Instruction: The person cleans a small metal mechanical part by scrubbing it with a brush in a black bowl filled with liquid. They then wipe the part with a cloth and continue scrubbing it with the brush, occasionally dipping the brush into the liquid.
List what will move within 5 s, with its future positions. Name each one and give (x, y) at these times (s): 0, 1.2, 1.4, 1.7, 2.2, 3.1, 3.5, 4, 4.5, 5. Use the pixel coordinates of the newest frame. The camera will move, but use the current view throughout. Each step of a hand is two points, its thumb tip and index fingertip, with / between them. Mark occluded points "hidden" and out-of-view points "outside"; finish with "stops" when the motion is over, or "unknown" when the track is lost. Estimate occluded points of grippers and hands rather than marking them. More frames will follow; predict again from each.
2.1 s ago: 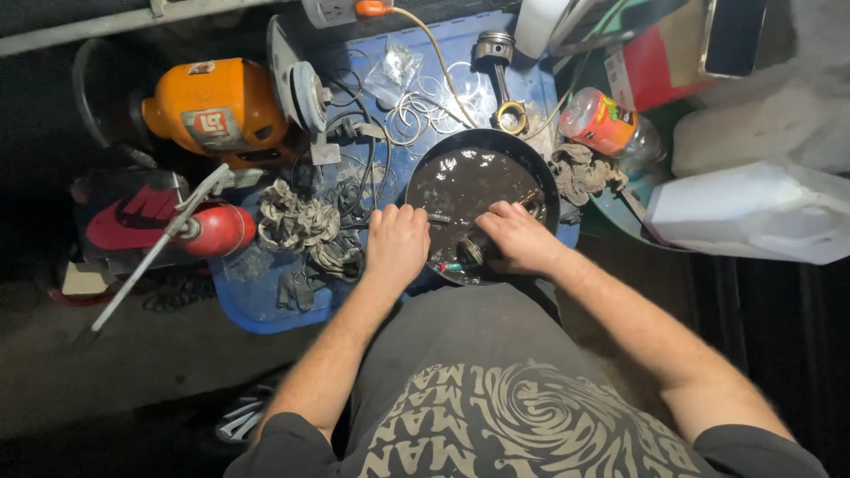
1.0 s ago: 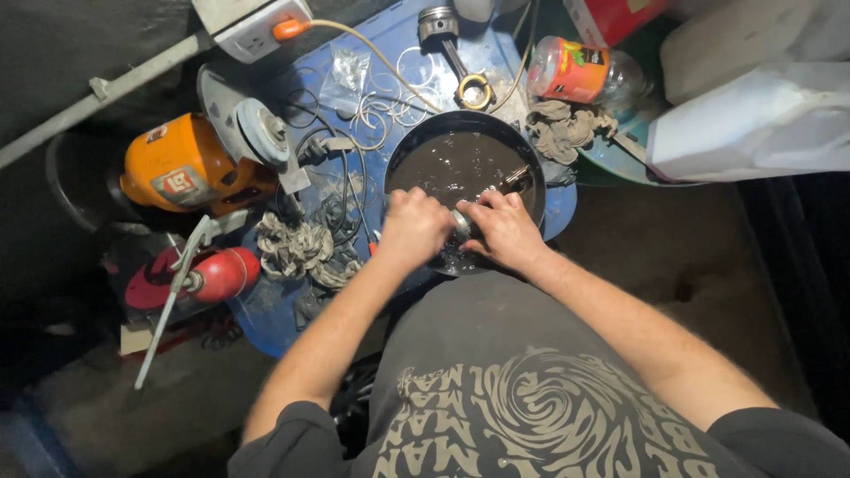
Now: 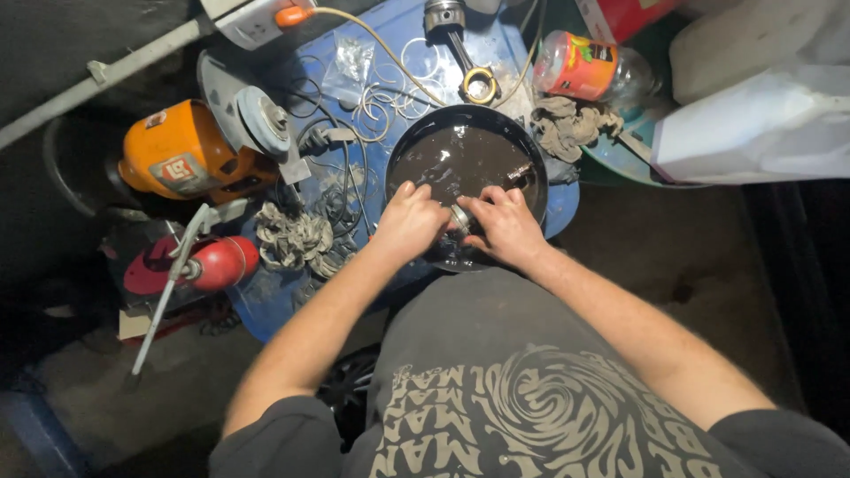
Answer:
left hand: (449, 222)/(438, 223) (457, 226)/(444, 231) (443, 233)/(427, 240) (447, 236)/(432, 244) (461, 228)/(449, 237) (445, 219)/(437, 229) (451, 224)/(439, 233) (453, 221)/(444, 228) (443, 233)/(433, 238) (456, 217)/(445, 223)

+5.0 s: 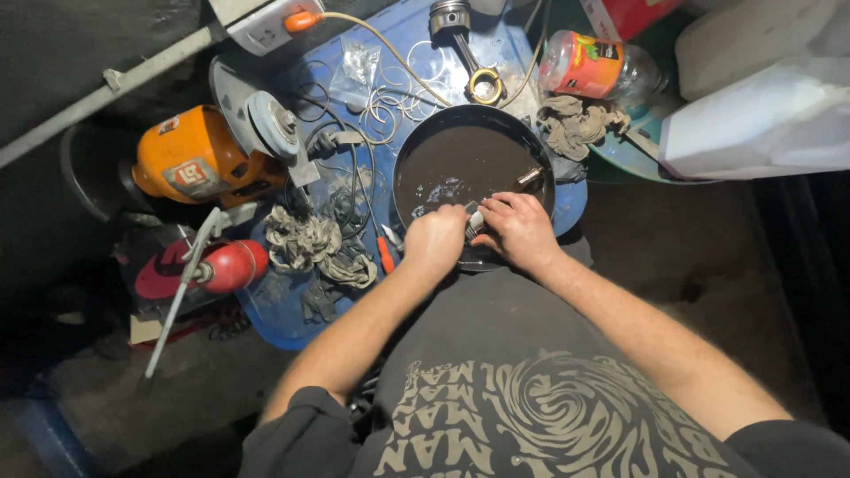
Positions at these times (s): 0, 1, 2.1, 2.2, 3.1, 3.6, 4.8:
small cleaning brush: (454, 231) (452, 227) (451, 226) (451, 226) (450, 225) (446, 214) (450, 215)
left hand: (465, 217)/(454, 223) (448, 221)/(438, 231) (442, 225)/(435, 237) (441, 227)/(436, 236) (447, 224)/(437, 234) (438, 202)/(434, 206) (444, 205)/(442, 207)

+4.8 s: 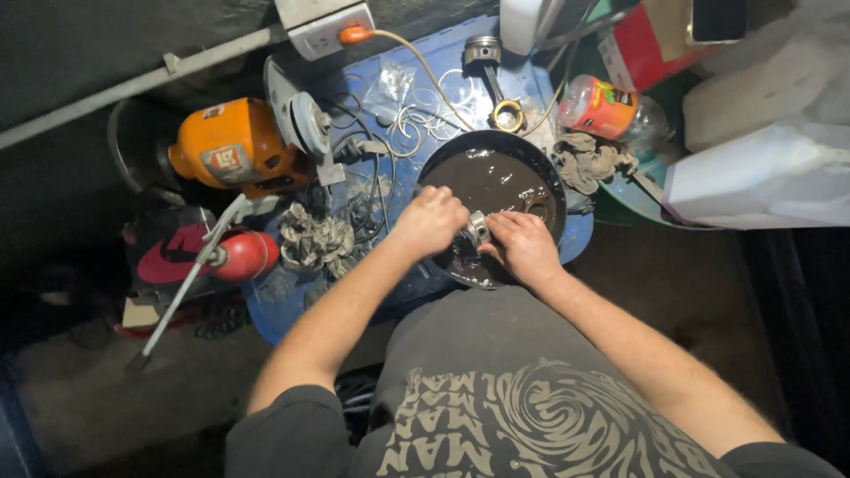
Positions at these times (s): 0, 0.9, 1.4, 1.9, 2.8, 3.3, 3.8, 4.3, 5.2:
small cleaning brush: (465, 228) (452, 206) (467, 254) (449, 243) stops
orange-handled screwdriver: (393, 257) (393, 257) (393, 257) (393, 252) (420, 252) (422, 254) (424, 260) (410, 237) (408, 244)
left hand: (461, 218)/(458, 221) (457, 238)/(456, 242) (455, 248)/(454, 247) (402, 259)/(383, 255) (413, 262)/(399, 267) (417, 260)/(403, 269) (420, 266)/(405, 275) (395, 252)/(386, 260) (409, 243)/(399, 244)
right hand: (481, 249)/(487, 221) (487, 249)/(489, 222) (484, 249)/(488, 222) (478, 255)/(484, 215) (475, 247)/(472, 217) (474, 248)/(469, 221) (472, 248)/(473, 227) (475, 245)/(475, 211) (486, 237)/(477, 222)

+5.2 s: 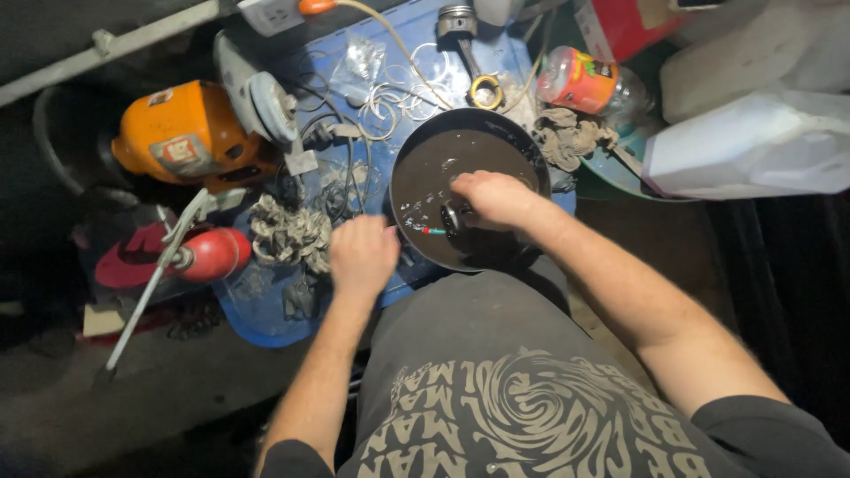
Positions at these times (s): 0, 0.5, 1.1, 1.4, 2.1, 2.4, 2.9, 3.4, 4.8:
small cleaning brush: (429, 230) hidden hidden hidden hidden hidden (442, 163) (446, 200) (459, 195)
orange-handled screwdriver: (390, 228) (379, 261) stops
left hand: (393, 228)/(382, 229) (455, 236)/(443, 199) (450, 235)/(440, 209) (448, 233)/(441, 203) (446, 236)/(442, 201) (437, 225)/(435, 192) (429, 185)/(428, 189) (431, 211)/(426, 209) (456, 192)/(446, 197)
right hand: (472, 218)/(462, 203) (463, 219)/(459, 200) (465, 219)/(459, 205) (463, 218)/(458, 210) (468, 222)/(460, 209) (467, 222)/(474, 203) (459, 234)/(473, 203) (471, 236)/(481, 207) (472, 226)/(485, 192)

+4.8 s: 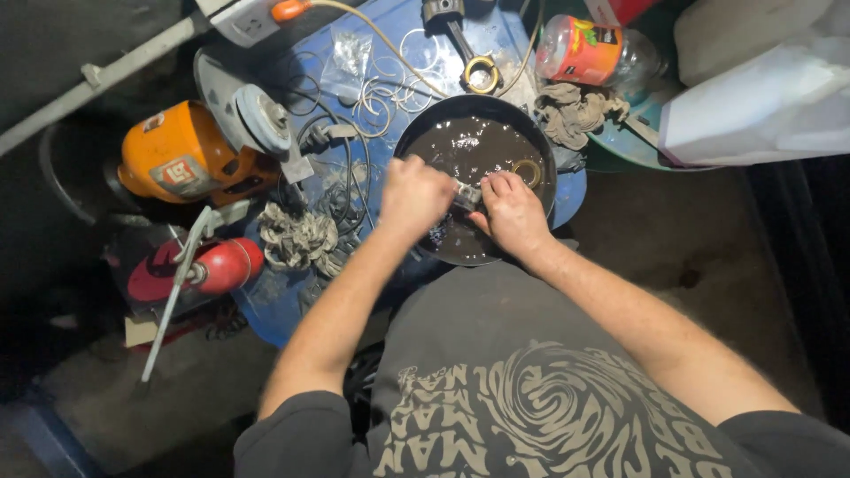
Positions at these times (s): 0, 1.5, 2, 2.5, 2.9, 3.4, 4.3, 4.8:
metal piston with connecting rod: (467, 197) (471, 194) (472, 199) (492, 199) (491, 203) (490, 210) (456, 228) (456, 228)
left hand: (453, 187)/(444, 192) (461, 178)/(448, 181) (463, 175)/(449, 179) (484, 192)/(478, 194) (477, 180)/(467, 188) (482, 193)/(470, 193) (427, 195)/(422, 184) (291, 251)/(283, 246)
right hand: (475, 218)/(485, 182) (475, 219)/(485, 182) (477, 220)/(486, 184) (481, 222)/(486, 189) (472, 220)/(485, 185) (475, 222)/(483, 189) (542, 137)/(561, 114) (511, 168)/(511, 144)

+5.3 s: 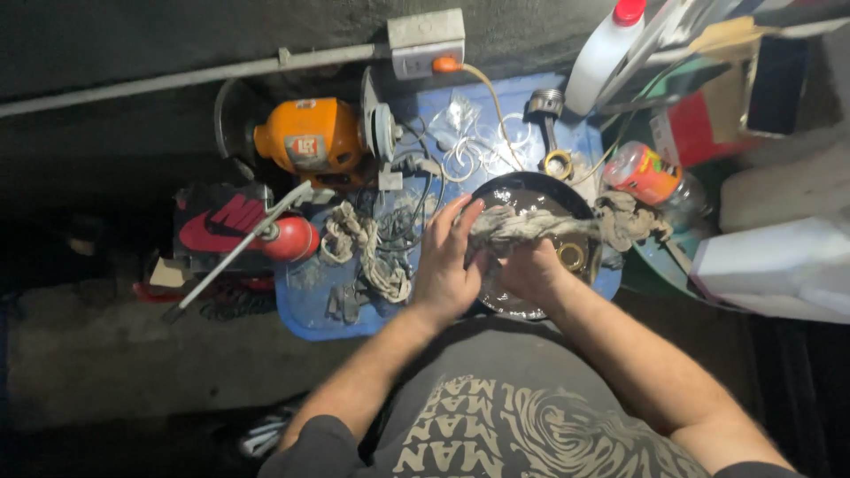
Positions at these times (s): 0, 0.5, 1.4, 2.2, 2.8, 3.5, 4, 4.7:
metal piston with connecting rod: (568, 254) (568, 254) (568, 254) (568, 254) (568, 254) (568, 254) (568, 254) (513, 253)
dirty grey rag: (521, 227) (538, 228) (501, 203) (502, 230) (535, 238) (549, 290) (540, 253) (355, 230)
left hand: (479, 250)/(481, 204) (489, 217)/(492, 189) (493, 227)/(496, 221) (533, 286)/(539, 239) (543, 266)/(552, 242) (530, 296)/(567, 276) (499, 260)/(525, 242) (389, 267)/(372, 246)
right hand: (494, 218)/(480, 213) (552, 212)/(530, 220) (474, 274)/(474, 261) (541, 210)/(503, 199) (581, 215)/(491, 218) (475, 288)/(460, 267) (522, 292)/(533, 261) (522, 283)/(526, 241)

